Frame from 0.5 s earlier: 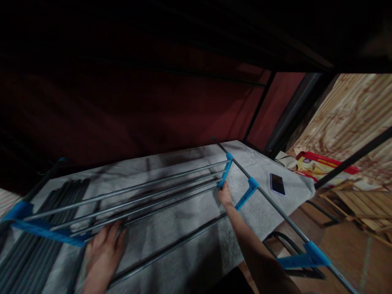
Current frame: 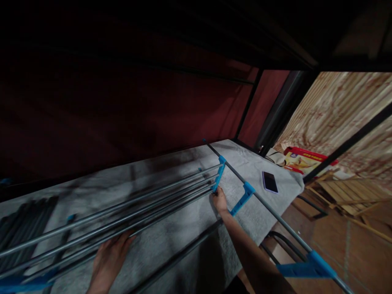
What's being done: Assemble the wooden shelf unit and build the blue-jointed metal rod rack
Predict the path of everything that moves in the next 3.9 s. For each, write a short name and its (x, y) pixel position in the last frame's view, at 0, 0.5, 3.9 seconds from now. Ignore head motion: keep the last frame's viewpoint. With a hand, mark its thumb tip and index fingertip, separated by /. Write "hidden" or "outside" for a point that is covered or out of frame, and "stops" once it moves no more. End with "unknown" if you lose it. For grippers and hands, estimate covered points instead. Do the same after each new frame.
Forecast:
metal rod rack with blue joints: (159, 219) (166, 216) (171, 215)
grey metal rod: (144, 228) (145, 228) (169, 212)
left hand: (124, 244)/(134, 239) (131, 241)/(135, 236) (73, 269)/(60, 266)

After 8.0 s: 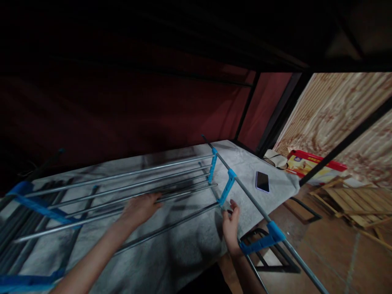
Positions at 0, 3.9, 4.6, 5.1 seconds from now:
metal rod rack with blue joints: (159, 196) (146, 193) (142, 203) hidden
grey metal rod: (135, 208) (132, 205) (151, 198) (157, 196)
left hand: (159, 204)/(160, 200) (143, 203)/(147, 200) (127, 194)/(127, 187) unknown
right hand: (226, 211)/(229, 202) (219, 182)/(226, 171) (181, 191)/(170, 188) (183, 192)/(171, 189)

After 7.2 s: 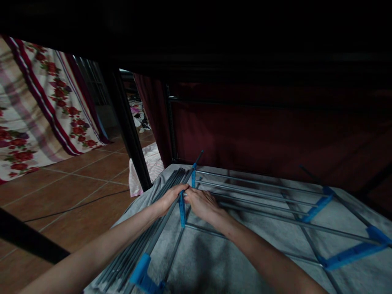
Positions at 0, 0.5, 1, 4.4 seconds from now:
metal rod rack with blue joints: (248, 219) (248, 219) (247, 218) (243, 209)
grey metal rod: (263, 215) (263, 217) (263, 217) (241, 208)
right hand: (185, 200)/(184, 196) (185, 202)/(184, 200) (185, 202)/(186, 202) (366, 247)/(374, 233)

